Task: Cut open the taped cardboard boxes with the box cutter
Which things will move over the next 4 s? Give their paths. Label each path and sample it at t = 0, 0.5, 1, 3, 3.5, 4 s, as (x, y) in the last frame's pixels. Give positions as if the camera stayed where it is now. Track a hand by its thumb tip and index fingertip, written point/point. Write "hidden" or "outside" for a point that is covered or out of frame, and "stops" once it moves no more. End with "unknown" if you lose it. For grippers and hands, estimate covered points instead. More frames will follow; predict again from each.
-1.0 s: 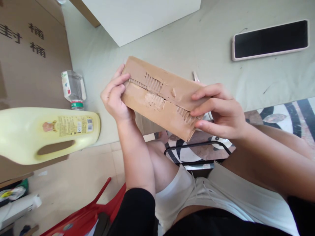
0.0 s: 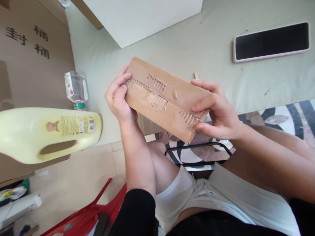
small cardboard box with torn, taped seams: (166, 98) (167, 98) (168, 99) (178, 54) (183, 64) (174, 76)
right hand: (192, 131)/(192, 113) (195, 131)/(193, 104) (196, 130)/(198, 89) (202, 118)/(202, 76) (211, 119)/(205, 74) (198, 119)/(185, 94)

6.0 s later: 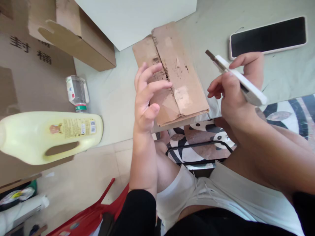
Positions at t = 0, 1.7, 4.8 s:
small cardboard box with torn, taped seams: (170, 75) (173, 67) (185, 68)
white box cutter: (239, 79) hidden (301, 127)
left hand: (157, 108)/(171, 89) (166, 96)/(176, 90) (204, 120)/(172, 80)

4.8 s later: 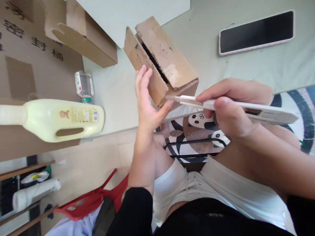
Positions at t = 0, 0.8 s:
right hand: (205, 98)/(193, 106) (211, 101)/(200, 92)

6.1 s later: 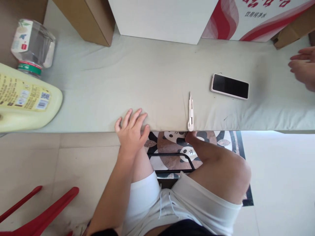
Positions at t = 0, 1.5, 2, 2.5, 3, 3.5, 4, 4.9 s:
small cardboard box with exposed corrugated patch: hidden (140, 122) (191, 117) (184, 124) (183, 117) (140, 71) (197, 106) (189, 108)
white box cutter: (190, 113) (190, 113) (190, 113) (190, 113) (190, 113) (190, 113) (189, 110) (188, 106)
left hand: (147, 125)/(148, 114) (79, 131)/(76, 119) (92, 124)/(116, 105) (150, 120)/(125, 95) (141, 108)/(139, 99) (115, 100)/(118, 96) unknown
right hand: (284, 68)/(289, 56) (198, 132)/(203, 132) (237, 127)/(235, 106) (220, 121)/(208, 104) (229, 114)/(208, 100) (222, 123)/(188, 114) (221, 127)/(198, 107) (191, 115)/(192, 107)

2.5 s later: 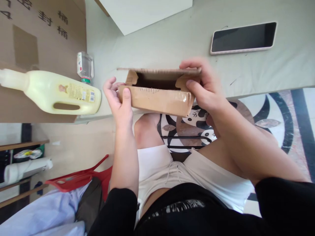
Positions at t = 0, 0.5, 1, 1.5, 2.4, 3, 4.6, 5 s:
small cardboard box with exposed corrugated patch: (157, 92) (161, 87) (128, 59) (158, 72) (157, 77) (157, 76) (160, 74) (161, 73)
white box cutter: (188, 73) (188, 73) (188, 73) (188, 76) (188, 81) (199, 56) (199, 105) (199, 104)
left hand: (126, 90)/(115, 78) (126, 86)/(128, 81) (115, 85)/(120, 83) unknown
right hand: (185, 81)/(174, 69) (198, 72)/(182, 65) (183, 82)/(166, 83) (181, 85)/(169, 75) (190, 89)/(191, 81) (196, 76)/(196, 61) (191, 106)/(201, 109) (189, 107)/(191, 109)

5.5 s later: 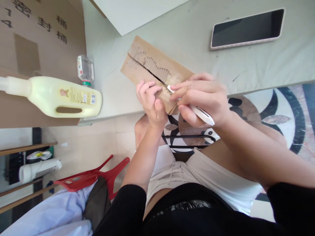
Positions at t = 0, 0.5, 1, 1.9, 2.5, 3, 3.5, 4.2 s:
small cardboard box with exposed corrugated patch: (156, 72) (158, 71) (160, 70) (163, 67) (166, 66) (167, 65) (165, 64) (136, 40)
white box cutter: (193, 107) (200, 102) (212, 104) (219, 106) (228, 106) (242, 97) (206, 77) (188, 67)
left hand: (158, 103)/(163, 91) (159, 103)/(163, 91) (159, 102)/(163, 90) (159, 97)/(165, 86) (162, 97)/(165, 85) (187, 107)/(166, 77) (174, 98)/(150, 70) (119, 67)/(99, 58)
right hand: (179, 106)/(181, 108) (188, 96)/(184, 102) (195, 95)/(192, 103) (203, 95)/(197, 103) (212, 97)/(206, 104) (228, 83)/(208, 99) unknown

